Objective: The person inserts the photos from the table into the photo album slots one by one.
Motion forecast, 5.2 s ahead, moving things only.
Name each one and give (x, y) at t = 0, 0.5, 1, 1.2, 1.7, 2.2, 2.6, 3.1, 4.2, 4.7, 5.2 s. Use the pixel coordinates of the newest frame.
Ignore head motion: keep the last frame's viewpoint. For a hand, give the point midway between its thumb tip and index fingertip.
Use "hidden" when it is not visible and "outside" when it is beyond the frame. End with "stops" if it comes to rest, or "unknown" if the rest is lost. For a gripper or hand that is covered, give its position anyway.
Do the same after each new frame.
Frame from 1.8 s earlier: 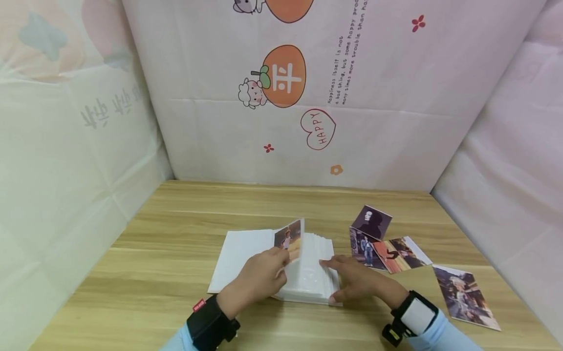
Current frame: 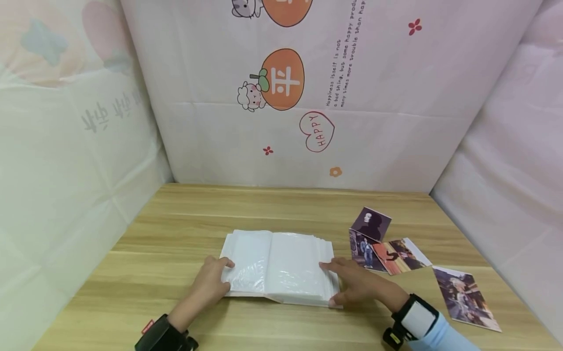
photo of a runner on a red track: (401, 255) (401, 255) (401, 255) (401, 255) (401, 255) (401, 255) (401, 255) (399, 255) (397, 250) (399, 247) (395, 233)
left hand: (234, 279) (236, 283) (240, 288) stops

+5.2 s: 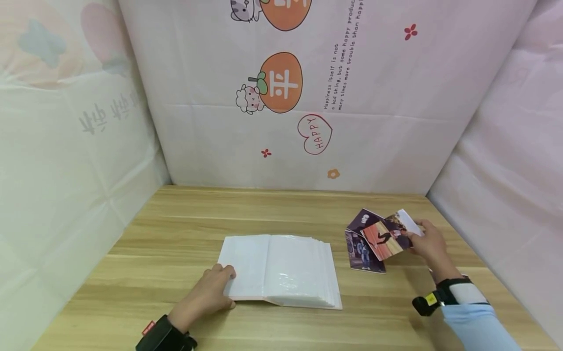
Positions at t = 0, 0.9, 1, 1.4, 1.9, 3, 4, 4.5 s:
photo of a runner on a red track: (391, 235) (339, 212) (333, 211) (307, 213) (286, 209) (272, 210) (272, 209) (266, 211)
right hand: (416, 229) (360, 200) (353, 200) (327, 203) (308, 202) (294, 201) (295, 202) (286, 202)

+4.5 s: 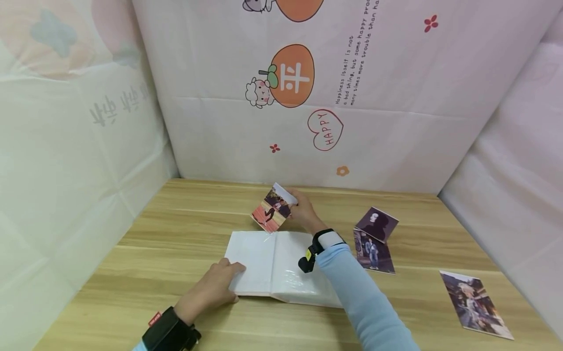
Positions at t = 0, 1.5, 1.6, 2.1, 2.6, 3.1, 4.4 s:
photo of a runner on a red track: (274, 208) (264, 214) (264, 215) (264, 218) (262, 221) (259, 230) (256, 246)
right hand: (294, 198) (285, 201) (284, 202) (286, 207) (280, 208) (276, 214) (271, 228)

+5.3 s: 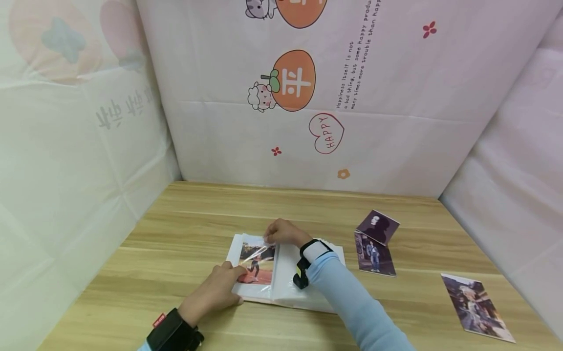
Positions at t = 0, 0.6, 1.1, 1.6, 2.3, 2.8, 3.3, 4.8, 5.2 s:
left hand: (249, 288) (250, 289) (250, 289) (251, 289) (251, 291) (253, 292) (253, 292) (280, 288) (294, 296)
right hand: (271, 240) (271, 242) (271, 241) (271, 236) (287, 260) (310, 262) (326, 271) (330, 276) (330, 276)

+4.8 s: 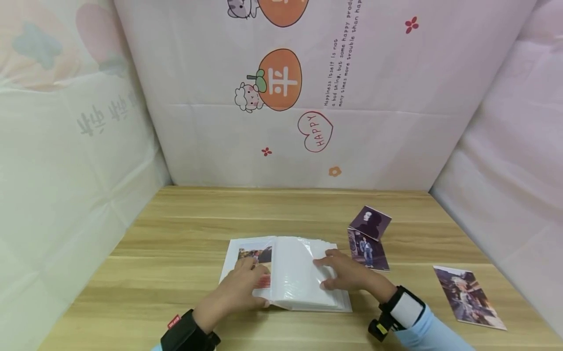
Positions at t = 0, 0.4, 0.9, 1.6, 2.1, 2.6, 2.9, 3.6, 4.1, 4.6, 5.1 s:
dark photo of a person in blue jeans: (368, 250) (368, 250) (368, 250) (368, 250) (368, 250) (368, 250) (368, 250) (373, 259) (376, 262) stops
left hand: (273, 289) (288, 296) stops
right hand: (324, 274) (324, 274) (325, 274) (324, 273) (340, 253) (373, 229) (371, 227) (379, 239) (390, 235) unknown

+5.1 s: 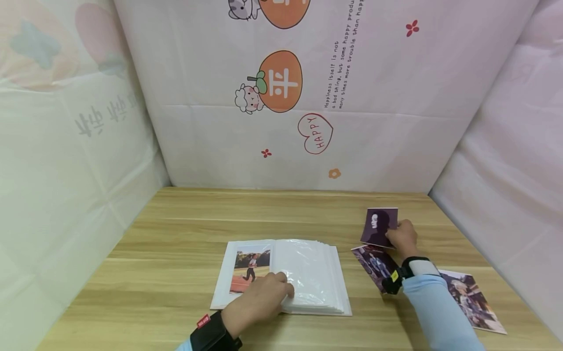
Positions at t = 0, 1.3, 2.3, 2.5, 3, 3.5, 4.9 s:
dark purple portrait photo: (379, 227) (362, 212) (317, 215) (312, 215) (306, 215) (301, 215) (301, 214)
right hand: (399, 233) (378, 216) (333, 218) (328, 219) (321, 218) (317, 219) (315, 220)

